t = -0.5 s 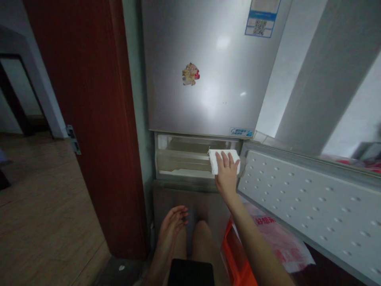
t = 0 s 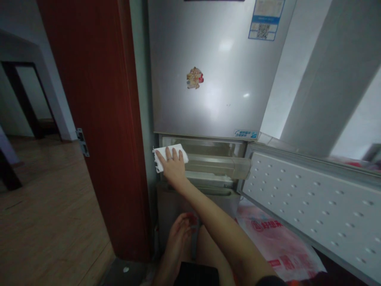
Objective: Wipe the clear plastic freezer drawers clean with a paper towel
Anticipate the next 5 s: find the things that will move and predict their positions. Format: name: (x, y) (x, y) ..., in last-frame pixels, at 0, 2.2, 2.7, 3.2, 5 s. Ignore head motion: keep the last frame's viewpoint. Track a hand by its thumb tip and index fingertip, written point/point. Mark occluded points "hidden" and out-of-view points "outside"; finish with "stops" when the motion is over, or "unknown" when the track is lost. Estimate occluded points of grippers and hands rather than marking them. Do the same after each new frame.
white folded paper towel: (170, 158) (246, 166) (201, 163) (174, 159) (182, 159)
left hand: (190, 218)/(193, 216) (177, 172)/(162, 164) (177, 171)/(163, 164) unknown
right hand: (165, 162)/(158, 151) (240, 175)/(233, 156) (195, 167)/(191, 153) (166, 162)/(165, 150) (179, 164)/(173, 152)

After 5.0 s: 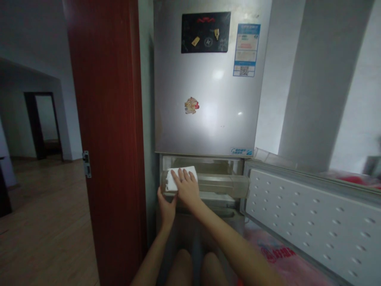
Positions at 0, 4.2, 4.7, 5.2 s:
white folded paper towel: (182, 179) (222, 181) (176, 183) (187, 186)
right hand: (179, 184)/(173, 171) (218, 189)/(211, 174) (170, 191)/(163, 179) (183, 195)/(174, 184)

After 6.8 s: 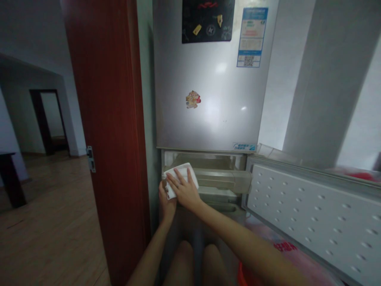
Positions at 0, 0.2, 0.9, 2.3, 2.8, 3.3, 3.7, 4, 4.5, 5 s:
white folded paper towel: (181, 180) (197, 182) (205, 183) (218, 186) (183, 181) (193, 183) (245, 189) (247, 191) (250, 192) (250, 189)
right hand: (172, 190)/(166, 178) (191, 191)/(182, 180) (197, 189)/(190, 178) (212, 192)/(200, 184) (174, 189)/(168, 179) (185, 190)/(177, 180) (241, 197)/(235, 180) (241, 200)/(242, 179) (242, 200)/(247, 180) (249, 198)/(250, 178)

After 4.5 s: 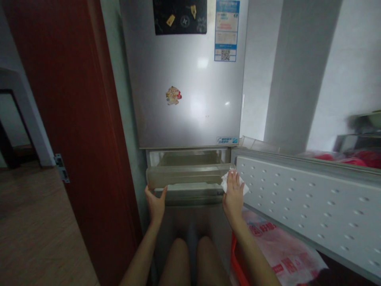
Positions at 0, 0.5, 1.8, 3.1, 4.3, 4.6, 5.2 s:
white folded paper towel: (235, 183) (235, 180) (233, 183) (203, 184) (159, 184) (179, 184) (234, 181)
left hand: (165, 186)/(151, 183) (167, 186)/(152, 182) (167, 183)/(149, 178) (167, 184)/(150, 180) (166, 181)/(168, 171) (166, 183)/(152, 178) (167, 184)/(151, 180)
right hand: (228, 192)/(231, 172) (234, 188)/(234, 169) (228, 193)/(230, 171) (201, 190)/(191, 176) (149, 191)/(145, 179) (173, 189)/(167, 177) (228, 191)/(228, 169)

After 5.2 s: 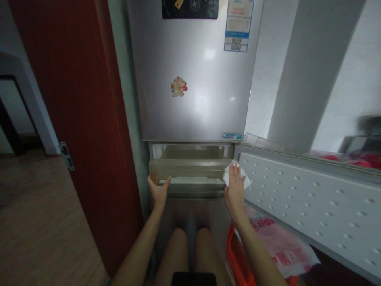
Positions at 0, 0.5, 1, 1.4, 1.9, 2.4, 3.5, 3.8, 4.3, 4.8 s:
white folded paper towel: (236, 176) (175, 176) (179, 176) (238, 174) (187, 176) (169, 184) (166, 184) (168, 184) (168, 186) (172, 186)
right hand: (229, 186)/(231, 165) (167, 181)/(164, 167) (172, 181)/(168, 167) (233, 185)/(233, 165) (183, 181)/(175, 168) (160, 191)/(154, 181) (158, 190)/(152, 179) (160, 189)/(154, 177) (160, 193)/(155, 182) (163, 194)/(157, 183)

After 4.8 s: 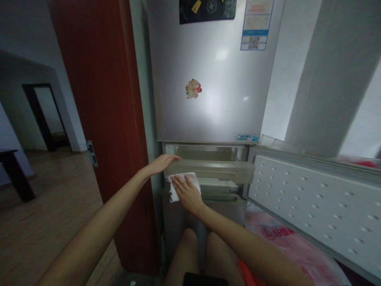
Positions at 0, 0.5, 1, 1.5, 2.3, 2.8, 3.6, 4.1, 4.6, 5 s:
white folded paper towel: (185, 187) (187, 183) (181, 179) (180, 186) (191, 189) (175, 188) (174, 185) (185, 182) (188, 181) (231, 182)
right hand: (176, 193)/(170, 183) (180, 188)/(173, 177) (174, 185)/(169, 173) (172, 191)/(166, 181) (185, 194)/(177, 184) (168, 193)/(163, 182) (166, 189)/(162, 178) (178, 187)/(173, 175) (181, 185)/(175, 174) (229, 189)/(223, 173)

